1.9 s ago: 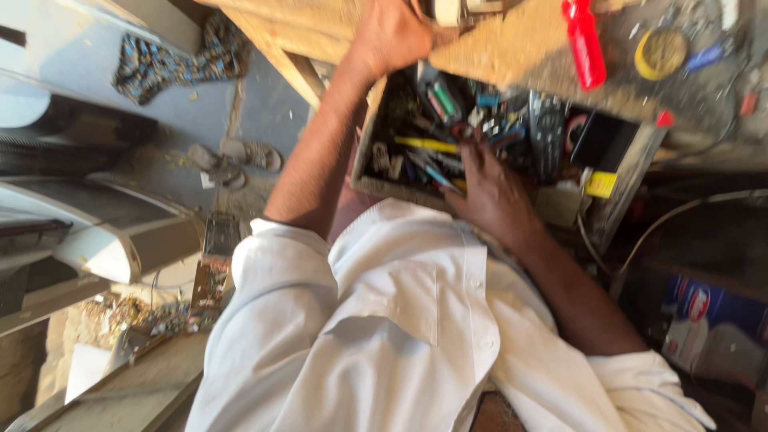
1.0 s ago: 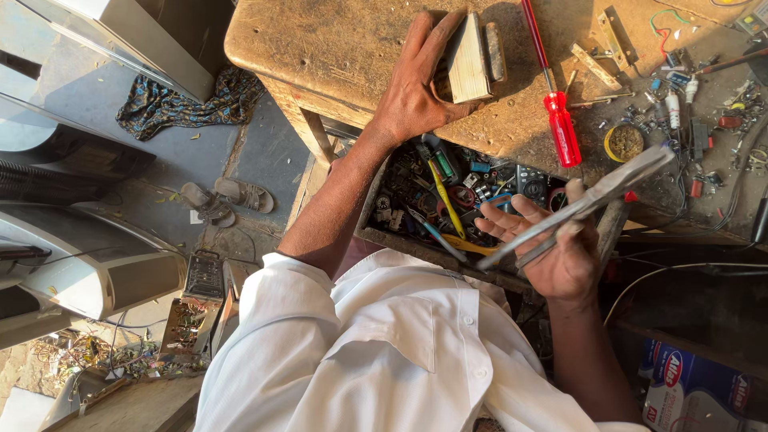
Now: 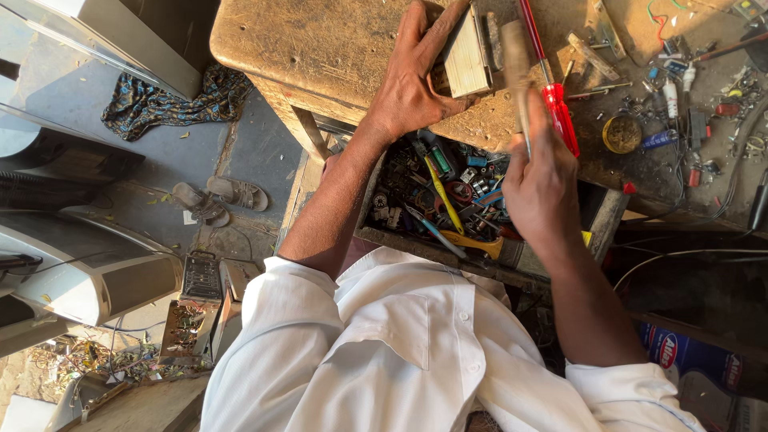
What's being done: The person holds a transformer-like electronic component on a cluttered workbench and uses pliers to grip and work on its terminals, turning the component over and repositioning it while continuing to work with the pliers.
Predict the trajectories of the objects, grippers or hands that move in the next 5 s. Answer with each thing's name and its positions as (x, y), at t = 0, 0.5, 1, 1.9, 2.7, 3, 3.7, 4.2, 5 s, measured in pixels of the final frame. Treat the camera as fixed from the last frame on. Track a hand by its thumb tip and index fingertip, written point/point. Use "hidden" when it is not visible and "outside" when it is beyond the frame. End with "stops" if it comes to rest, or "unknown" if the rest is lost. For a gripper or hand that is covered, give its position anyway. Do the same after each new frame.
transformer with laminated core: (472, 54) (467, 57) (459, 58) (448, 60) (432, 48) (432, 33) (458, 51) (469, 38) (473, 58)
dark metal pliers: (520, 78) (463, 208) (482, 204) stops
left hand: (479, 99)/outside (475, 104)/(457, 9) (461, 110)/(452, 16) (448, 117)/(445, 18) (427, 105)/outside (431, 77)/outside (425, 20)/(426, 19) (422, 12)/(425, 29) (434, 54)/(434, 30)
right hand: (521, 136)/(548, 86) (484, 233)/(483, 197) (484, 107)/(511, 11) (556, 40)/(581, 17) (474, 95)/(472, 82) (457, 101)/(477, 44) (467, 82)/(492, 46) (493, 62)/(502, 25) (496, 90)/(517, 43)

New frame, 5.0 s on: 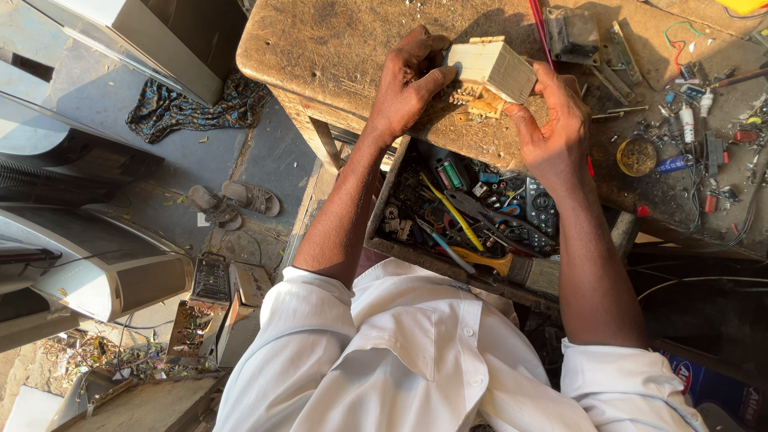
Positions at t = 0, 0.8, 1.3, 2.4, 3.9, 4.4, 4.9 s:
transformer with laminated core: (488, 76) (494, 56) (480, 47) (465, 40) hidden hidden (453, 54)
brass mounting bracket: (505, 87) (505, 87) (505, 87) (503, 92) (530, 84) stops
left hand: (450, 70)/(451, 47) (450, 36)/(456, 35) (494, 85)/(445, 6) (462, 95)/outside unknown
right hand: (511, 107)/(533, 63) (504, 79)/(534, 41) (498, 156)/(501, 147) (512, 103)/(517, 95) (509, 131)/(513, 95) (523, 248)/(535, 228) (495, 244)/(505, 211)

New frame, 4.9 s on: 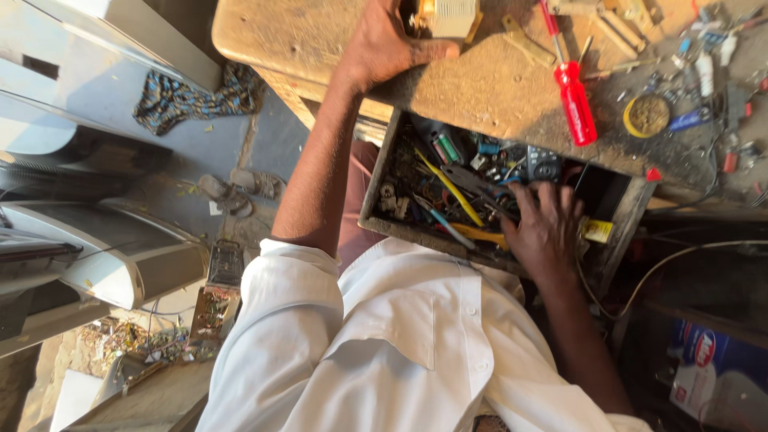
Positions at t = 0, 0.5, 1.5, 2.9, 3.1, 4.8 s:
transformer with laminated core: (446, 18) (449, 16) (448, 81) (462, 30) (473, 39) (440, 16)
left hand: (462, 51)/outside (462, 22)/outside (402, 52)/(437, 36) (481, 55)/outside (494, 89)/(452, 1) outside

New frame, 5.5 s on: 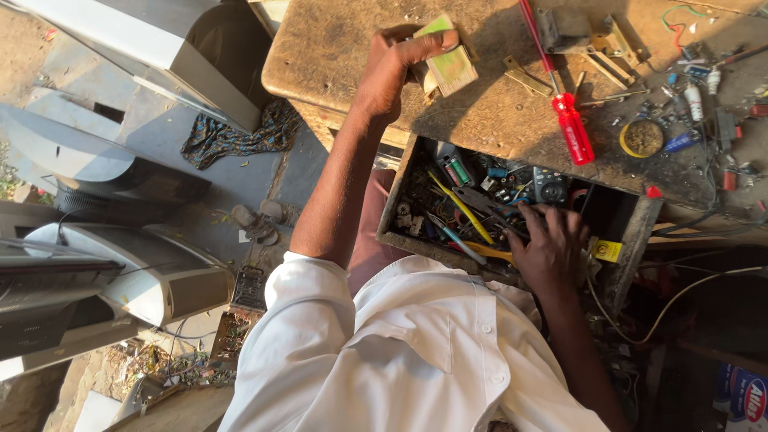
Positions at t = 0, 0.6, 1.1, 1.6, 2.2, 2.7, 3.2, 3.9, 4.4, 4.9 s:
transformer with laminated core: (444, 58) (458, 49) (454, 55) (452, 59) (457, 68) (460, 67) (498, 137) (526, 171) (511, 148) (511, 148)
left hand: (443, 46)/(440, 34) (480, 79)/(442, 4) (473, 102)/(429, 6) (466, 90)/(413, 17) (462, 117)/(427, 21) (477, 96)/(430, 18) (505, 170)/(481, 103) (523, 203)/(517, 121) (509, 166)/(476, 70) (485, 118)/(475, 65)
right hand: (508, 234)/(520, 203) (508, 234)/(521, 204) (508, 239)/(520, 208) (508, 241)/(521, 209) (510, 243)/(521, 211) (510, 243)/(523, 212) (517, 226)/(562, 189) (526, 180)/(581, 138) (503, 181)/(547, 129) (495, 177)/(545, 130)

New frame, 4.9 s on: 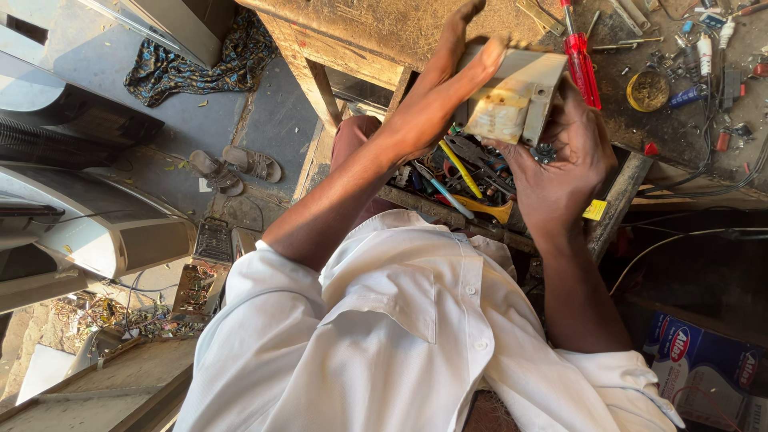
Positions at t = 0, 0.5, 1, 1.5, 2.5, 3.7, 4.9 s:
transformer with laminated core: (511, 96) (505, 83) (490, 101) (486, 106) (463, 87) (460, 81) (462, 47)
left hand: (489, 59)/outside (450, 36)/(503, 26) (434, 47)/(514, 27) (431, 53)/(516, 26) (402, 45)/outside (404, 45)/outside (445, 19)/outside
right hand: (491, 128)/(552, 77) (490, 122)/(492, 121) (458, 153)/(450, 146) (455, 156)/(445, 150) (496, 152)/(494, 144) (533, 184)/(540, 171) (530, 183)/(536, 171)

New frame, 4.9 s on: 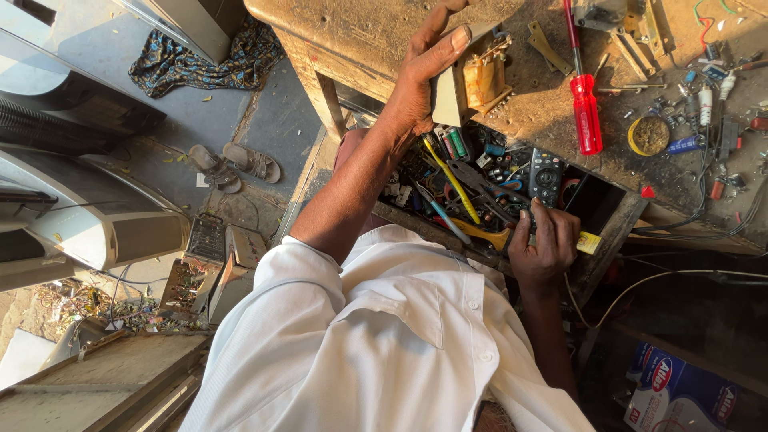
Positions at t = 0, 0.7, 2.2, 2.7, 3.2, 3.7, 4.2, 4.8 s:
transformer with laminated core: (470, 72) (487, 39) (484, 105) (484, 103) (505, 115) (506, 119) (499, 112) (499, 110)
left hand: (457, 45)/outside (517, 83)/outside (474, 150)/(489, 55) (485, 146)/(481, 50) (500, 149)/(498, 71) (499, 154)/(502, 68) (500, 148)/(489, 62) (505, 143)/(487, 63)
right hand: (527, 208)/(535, 198) (526, 211)/(535, 199) (475, 139)/(522, 54) (491, 120)/(511, 71) (495, 132)/(524, 80) (496, 134)/(527, 83) (495, 132)/(515, 81) (498, 132)/(517, 74)

